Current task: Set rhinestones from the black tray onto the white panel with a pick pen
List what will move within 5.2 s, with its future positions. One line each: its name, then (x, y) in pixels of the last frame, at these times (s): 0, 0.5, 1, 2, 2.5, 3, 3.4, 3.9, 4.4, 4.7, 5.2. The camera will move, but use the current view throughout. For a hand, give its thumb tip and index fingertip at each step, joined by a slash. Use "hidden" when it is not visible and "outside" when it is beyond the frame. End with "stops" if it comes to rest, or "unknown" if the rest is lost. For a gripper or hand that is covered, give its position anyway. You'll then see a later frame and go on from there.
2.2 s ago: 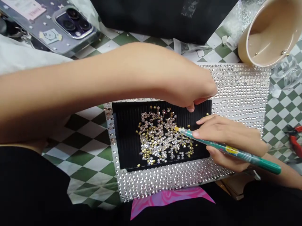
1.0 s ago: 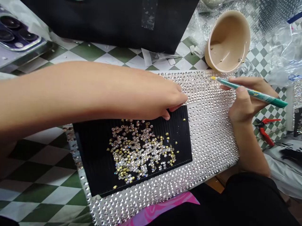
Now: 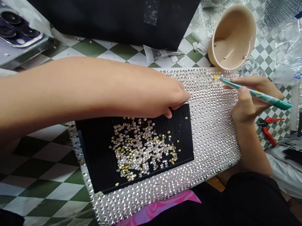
green pick pen with yellow tip: (254, 93) (224, 159) (214, 153) (220, 149) (250, 92) (232, 112) (233, 112) (234, 114) (242, 109) (233, 115) (245, 109)
left hand: (164, 104)/(166, 111) (159, 104)/(163, 109) (156, 106)/(158, 110) (164, 108)/(163, 111) (161, 103)/(164, 110) unknown
right hand: (236, 87)/(229, 75) (212, 156)/(193, 149) (192, 151)/(182, 147) (199, 150)/(189, 144) (229, 96)/(224, 81) (213, 110)/(210, 102) (212, 110)/(207, 106) (213, 112)/(208, 108) (218, 109)/(218, 100) (212, 113)/(206, 110) (225, 105)/(222, 98)

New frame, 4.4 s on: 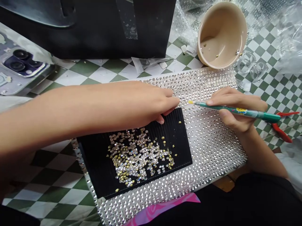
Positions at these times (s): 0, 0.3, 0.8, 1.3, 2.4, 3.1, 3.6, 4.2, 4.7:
green pick pen with yellow tip: (235, 110) (227, 117) (239, 110) (243, 104) (238, 102) (241, 102) (237, 128) (232, 133) (232, 136)
left hand: (158, 116)/(161, 112) (162, 110)/(162, 104) (153, 109)/(158, 116) (170, 108)/(174, 110) (170, 118)/(177, 116) (176, 115)/(175, 117) (166, 122)/(168, 117) (163, 129)/(169, 119) (167, 123)/(174, 116)
right hand: (213, 111)/(208, 103) (207, 115)/(198, 113) (219, 106)/(213, 100) (221, 102)/(218, 92) (221, 99)/(200, 88) (220, 98)/(208, 91) (214, 127)/(207, 121) (208, 132)/(199, 136) (212, 131)/(202, 137)

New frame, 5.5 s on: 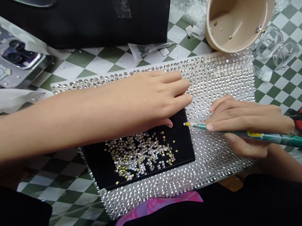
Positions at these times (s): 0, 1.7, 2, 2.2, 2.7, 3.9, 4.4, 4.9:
green pick pen with yellow tip: (248, 134) (220, 164) (239, 139) (249, 126) (280, 83) outside outside outside
left hand: (166, 123)/(168, 113) (167, 121)/(171, 110) (168, 118)/(171, 110) (169, 116)/(173, 110) (167, 113)/(169, 109) (181, 123)/(173, 107) (176, 119)/(164, 113) (177, 117)/(168, 112)
right hand: (220, 128)/(207, 136) (196, 156)/(174, 157) unknown

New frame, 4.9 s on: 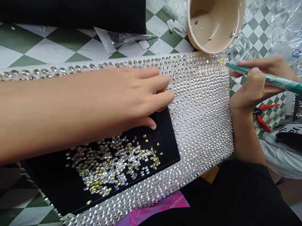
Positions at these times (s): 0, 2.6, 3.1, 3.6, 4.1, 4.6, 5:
green pick pen with yellow tip: (266, 77) (219, 163) (236, 122) (249, 90) (248, 90) (211, 174) (204, 173)
left hand: (160, 119)/(151, 113) (160, 121)/(164, 108) (162, 127)/(164, 106) (154, 121)/(156, 111) (160, 121)/(158, 110) (156, 128)/(153, 114) (156, 127)/(156, 113)
right hand: (247, 75)/(241, 62) (190, 164)/(178, 165) unknown

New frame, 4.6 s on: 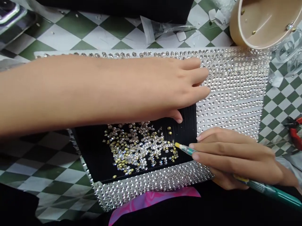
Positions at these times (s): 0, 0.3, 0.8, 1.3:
green pick pen with yellow tip: (238, 177) (233, 174) (242, 169) hidden
left hand: (178, 121)/(180, 107) (178, 120)/(183, 106) (179, 119)/(186, 103) (195, 125)/(180, 105)
right hand: (208, 171)/(192, 162) (203, 167)/(182, 160) (214, 163)/(194, 160) unknown

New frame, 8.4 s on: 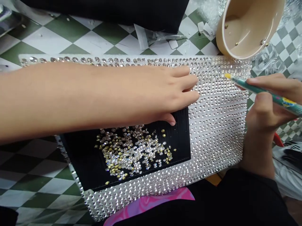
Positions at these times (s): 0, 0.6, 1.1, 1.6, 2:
green pick pen with yellow tip: (271, 96) (272, 95) (239, 162) (213, 156) (215, 159)
left hand: (179, 112)/(180, 107) (178, 111)/(181, 106) (169, 116)/(178, 105) stops
right hand: (272, 91)/(261, 68) (251, 90)/(238, 80) (215, 157)/(199, 146) (190, 150)/(180, 148) (192, 153)/(182, 157)

